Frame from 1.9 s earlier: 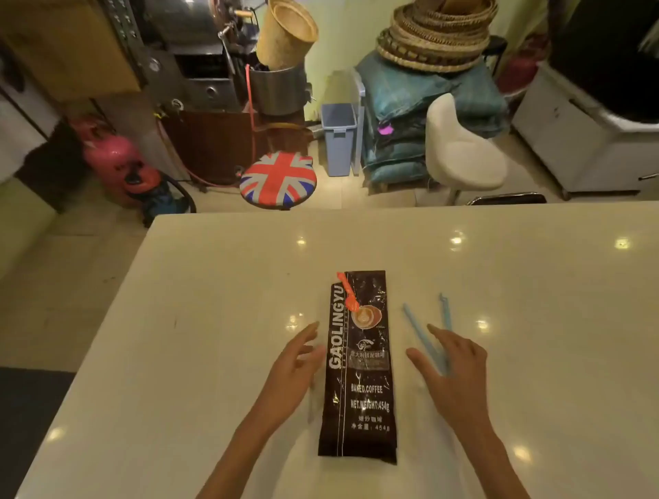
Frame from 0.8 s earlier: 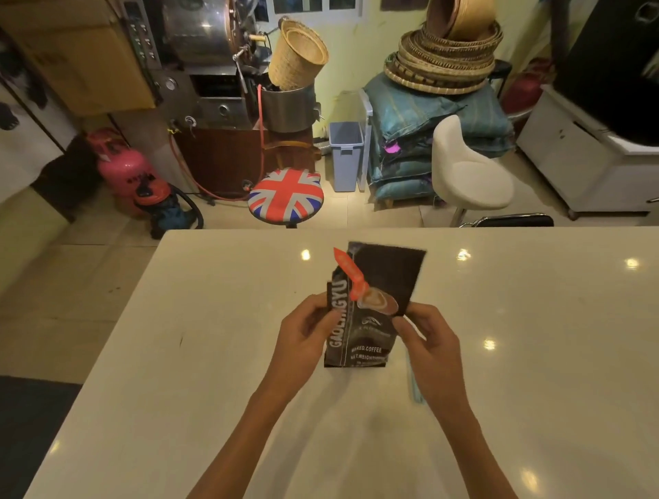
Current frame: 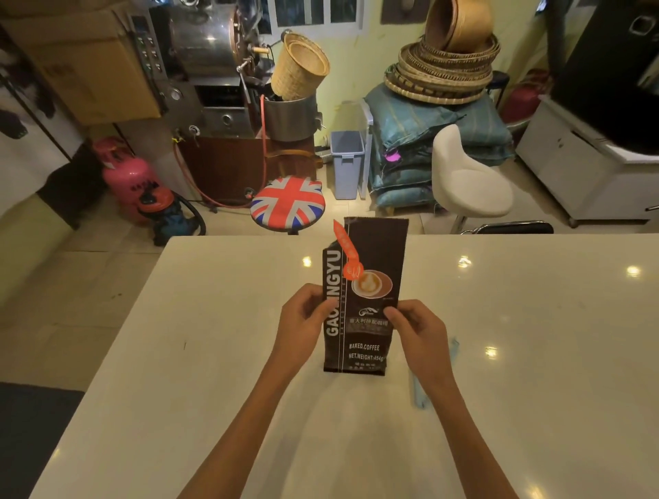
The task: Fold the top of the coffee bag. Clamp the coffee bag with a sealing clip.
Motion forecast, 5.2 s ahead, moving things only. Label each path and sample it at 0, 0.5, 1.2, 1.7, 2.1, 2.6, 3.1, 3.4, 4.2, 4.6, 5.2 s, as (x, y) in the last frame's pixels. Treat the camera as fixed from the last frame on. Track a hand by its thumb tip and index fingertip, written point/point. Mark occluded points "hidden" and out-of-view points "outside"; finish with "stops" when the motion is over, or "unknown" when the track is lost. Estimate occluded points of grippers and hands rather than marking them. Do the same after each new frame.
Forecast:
brown coffee bag: (362, 307) (353, 318) (359, 367) (358, 334) (351, 323) stops
light blue sealing clip: (424, 384) (424, 384) (424, 384) (424, 384) (424, 384) (424, 384) (424, 384) (440, 363) (357, 261) (334, 256) (330, 260)
left hand: (333, 301)/(334, 300) (340, 292)/(342, 272) (336, 322)/(339, 322) (332, 284)/(337, 285) (330, 289)/(336, 297) (324, 300)/(334, 304) (324, 301)/(335, 312) (324, 302)/(334, 310) (326, 304)/(336, 310) (328, 303)/(336, 305) (328, 303)/(337, 303)
right hand: (389, 310)/(388, 313) (377, 289)/(377, 271) (388, 331)/(387, 328) (371, 287)/(368, 305) (368, 291)/(362, 296) (383, 290)/(365, 310) (412, 341)/(434, 347) (442, 411)/(447, 408) (396, 286)/(396, 278) (374, 279)/(383, 265) (371, 279)/(381, 262)

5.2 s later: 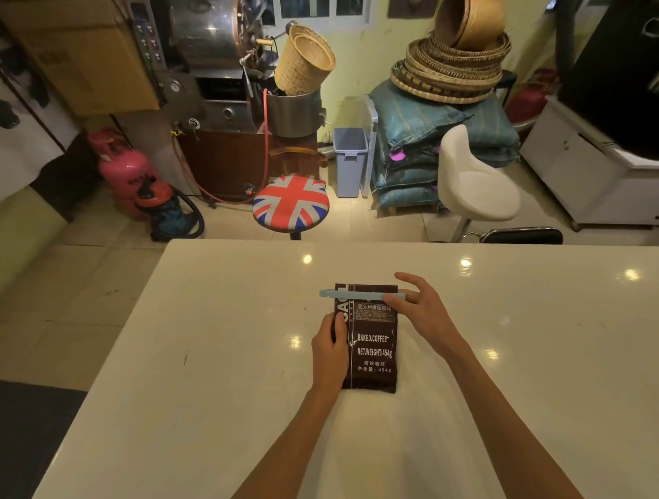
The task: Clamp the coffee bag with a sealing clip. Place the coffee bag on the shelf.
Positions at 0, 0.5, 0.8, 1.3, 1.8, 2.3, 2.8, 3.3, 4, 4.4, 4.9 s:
brown coffee bag: (368, 339) (364, 338) (366, 338) (367, 338) (367, 338) (365, 322) (366, 318) (364, 319) (380, 299) (163, 425) hidden
light blue sealing clip: (362, 295) (364, 294) (364, 292) (364, 292) (363, 293) (363, 279) (362, 279) (358, 281) (395, 254) (80, 426) hidden
left hand: (339, 318)/(347, 317) (332, 287)/(336, 284) (335, 291)/(339, 288) (334, 290)/(339, 289) (335, 290)/(341, 289) (348, 298)/(345, 296) (337, 297)/(344, 297) (333, 300)/(344, 302) (364, 301)/(357, 288) (113, 488)/(132, 453) unknown
right hand: (386, 293)/(395, 274) (386, 295)/(392, 279) (385, 294)/(390, 279) (386, 293)/(390, 281) (387, 293)/(390, 282) (388, 288)/(386, 281) (393, 293)/(380, 295) (403, 309)/(396, 299) (407, 300)/(412, 295) (197, 441)/(201, 409) unknown

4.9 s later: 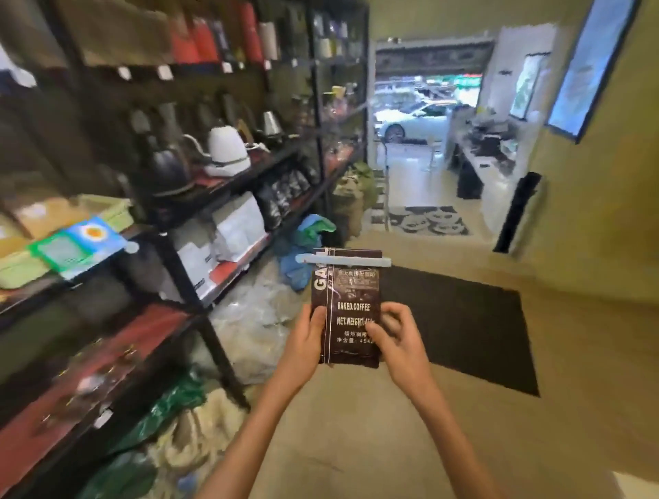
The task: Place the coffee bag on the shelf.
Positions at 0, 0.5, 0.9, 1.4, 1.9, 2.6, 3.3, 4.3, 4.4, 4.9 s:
brown coffee bag: (347, 308) (90, 390) outside outside outside outside outside outside outside outside
light blue sealing clip: (344, 260) (30, 360) outside outside outside outside outside outside stops
left hand: (322, 308)/(333, 302) (50, 423)/(67, 409) outside outside outside outside outside outside outside outside
right hand: (368, 327)/(375, 314) (125, 383)/(117, 360) outside outside outside outside outside outside outside outside

